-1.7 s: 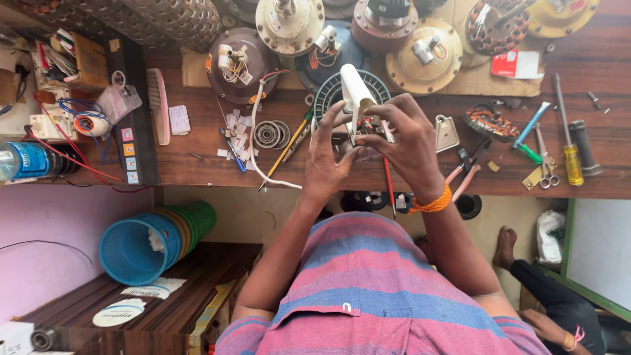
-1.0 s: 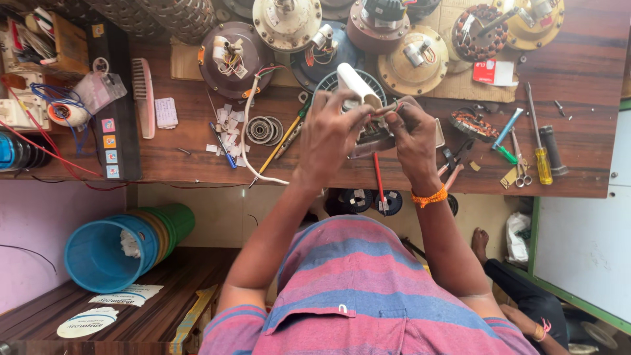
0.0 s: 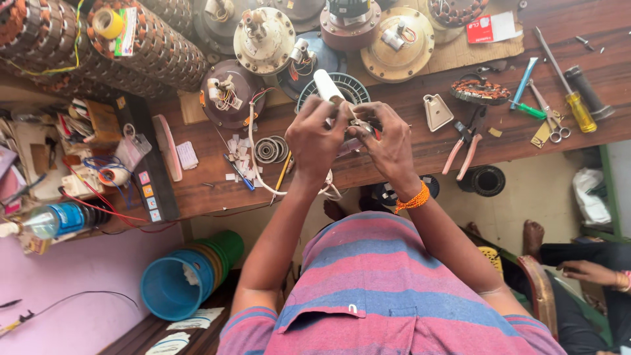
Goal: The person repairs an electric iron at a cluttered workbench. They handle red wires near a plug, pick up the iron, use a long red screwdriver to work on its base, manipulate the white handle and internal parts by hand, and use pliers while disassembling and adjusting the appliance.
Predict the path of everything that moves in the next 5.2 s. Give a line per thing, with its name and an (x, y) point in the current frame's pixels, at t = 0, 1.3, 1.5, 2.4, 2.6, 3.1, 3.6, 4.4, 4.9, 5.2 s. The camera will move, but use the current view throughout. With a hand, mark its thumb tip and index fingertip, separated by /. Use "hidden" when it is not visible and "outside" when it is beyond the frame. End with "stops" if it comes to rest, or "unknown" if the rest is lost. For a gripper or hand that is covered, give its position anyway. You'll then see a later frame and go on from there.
white electric iron: (337, 108) (341, 114) (341, 110) (343, 112) (344, 114) (342, 115) (339, 111) (345, 117) (338, 122) (338, 117)
left hand: (346, 108)/(338, 113) (322, 130)/(320, 118) (338, 125)/(336, 114) (341, 124)/(346, 105) (333, 117)/(356, 107) (340, 114)/(342, 110) (353, 109)/(342, 101) (355, 109)/(356, 101) (349, 109)/(352, 98) (358, 108)/(356, 99)
right hand: (350, 128)/(357, 108) (371, 117)/(373, 109) (352, 123)/(366, 101) (373, 98)/(376, 90) (389, 113)/(390, 108) (411, 137)/(408, 135) (349, 118)/(369, 110) (368, 100)/(372, 71) (361, 109)/(363, 105) (368, 115)/(370, 112)

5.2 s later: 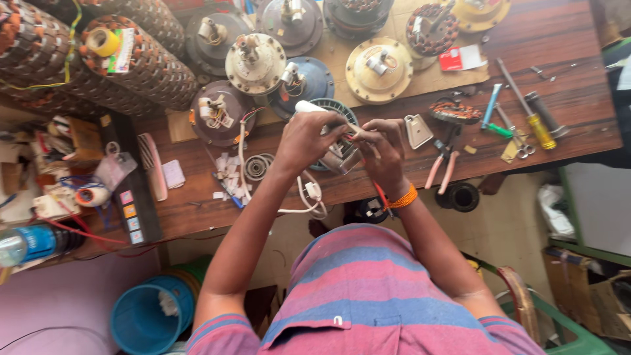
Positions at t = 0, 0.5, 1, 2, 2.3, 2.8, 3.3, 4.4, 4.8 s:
white electric iron: (327, 136) (330, 138) (330, 138) (326, 139) (325, 139) (326, 141) (328, 142) (332, 118) (335, 114)
short red wire: (344, 135) (348, 139) (352, 142) (337, 147) (334, 147) (355, 151) (349, 159) (368, 167) (371, 159)
left hand: (345, 128)/(344, 120) (343, 141)/(350, 134) (346, 143)/(345, 133) (327, 148)/(322, 146) (330, 149)/(327, 141) (300, 159)/(313, 161) (321, 157)/(297, 137) (339, 171)/(321, 126) (339, 165)/(340, 133)
right hand: (356, 134)/(357, 131) (360, 150)/(359, 150) (360, 140)/(364, 140) (346, 134)/(351, 139) (338, 140)/(345, 140) (375, 138)/(363, 148) (349, 174)/(357, 153) (344, 177)/(349, 141) (373, 173)/(376, 156)

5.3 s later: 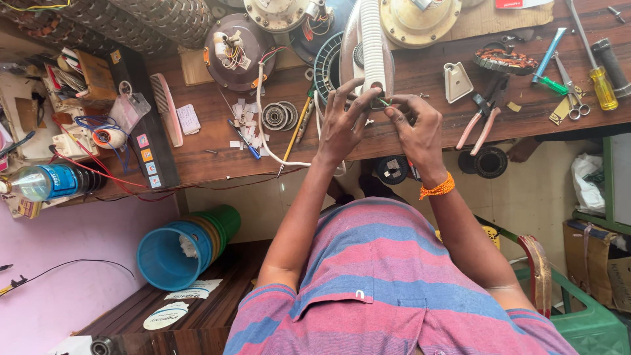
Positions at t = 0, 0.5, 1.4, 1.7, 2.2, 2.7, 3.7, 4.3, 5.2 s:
white electric iron: (369, 51) (368, 55) (371, 68) stops
short green wire with connector: (385, 103) (384, 119) (373, 123) stops
left hand: (367, 114)/(378, 89) (363, 119)/(380, 101) (355, 147)/(346, 130) (303, 156)/(301, 143) (349, 178)/(349, 172) (346, 187)/(345, 181) (350, 189)/(350, 181) (345, 189)/(346, 180) (350, 189)/(351, 180)
right hand: (386, 108)/(389, 98) (379, 125)/(387, 107) (378, 132)/(379, 125) (404, 170)/(401, 169) (419, 167)/(417, 166) (420, 166)/(413, 164) (447, 155)/(444, 152) (459, 146)/(458, 145) (415, 116)/(414, 118)

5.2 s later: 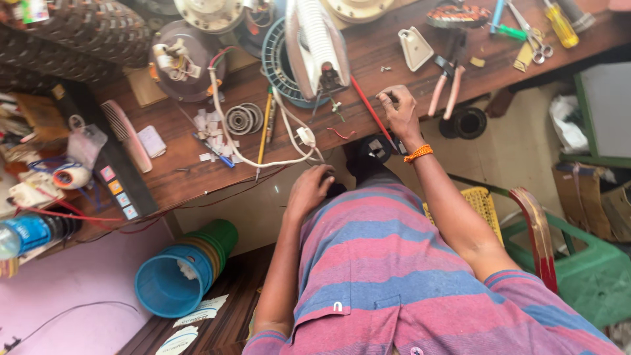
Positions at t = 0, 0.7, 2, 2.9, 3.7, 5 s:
long red screwdriver: (362, 97) (365, 98) (406, 72) (392, 27) hidden (353, 10)
left hand: (332, 179)/(331, 170) (324, 182)/(321, 174) (338, 174)/(335, 167) (316, 153)/(320, 150) (318, 153)/(321, 151) (318, 146)/(321, 145)
right hand: (380, 92)/(380, 94) (338, 59)/(345, 49) (403, 65)/(418, 26) (483, 28)/outside unknown

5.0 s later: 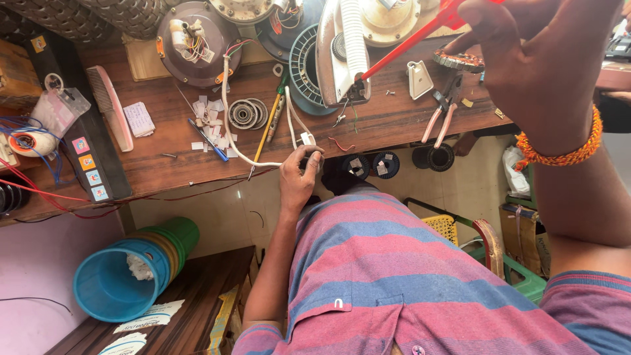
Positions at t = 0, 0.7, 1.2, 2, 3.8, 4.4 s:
long red screwdriver: (424, 32) (402, 33) (412, 26) (404, 24) hidden (397, 30)
left hand: (317, 153)/(319, 152) (358, 90)/(367, 61) (354, 87)/(357, 72) (357, 92)/(362, 65) (362, 75)/(358, 65) (336, 83)/(339, 53)
right hand: (492, 23)/(529, 0) (447, 41)/(450, 22) (426, 28)/(437, 29) (428, 35)/(441, 34) unknown

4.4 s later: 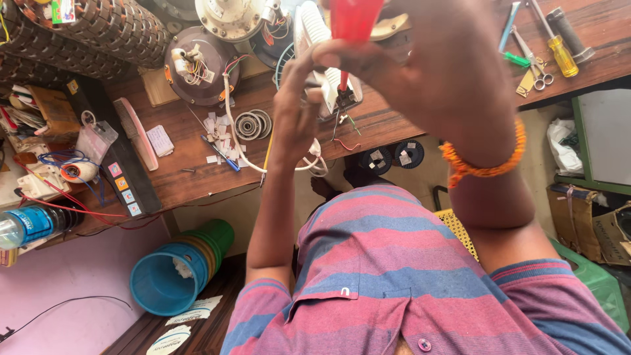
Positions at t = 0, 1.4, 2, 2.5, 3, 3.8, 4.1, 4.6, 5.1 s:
white electric iron: (323, 55) (324, 65) (324, 65) (324, 65) (324, 65) (324, 65) (324, 65) (311, 63) (311, 62)
long red screwdriver: (349, 44) (332, 164) (479, 86) (456, 147) (398, 126) (345, 60) (352, 111) stops
left hand: (315, 95)/(321, 61) (313, 154)/(339, 145) (280, 168)/(315, 153) (278, 167)/(307, 154) (308, 155)/(314, 154) (323, 153)/(321, 146) (338, 130)/(333, 121) (336, 106)/(325, 97) (323, 102)/(320, 93)
right hand: (337, 64)/(364, 24) (406, 164)/(445, 168) (572, 106)/(583, 89) (514, 174)/(521, 183) (432, 154)/(431, 151) (363, 102)/(370, 87) (372, 109)/(371, 93) (354, 90)/(353, 89) (357, 103)/(355, 100)

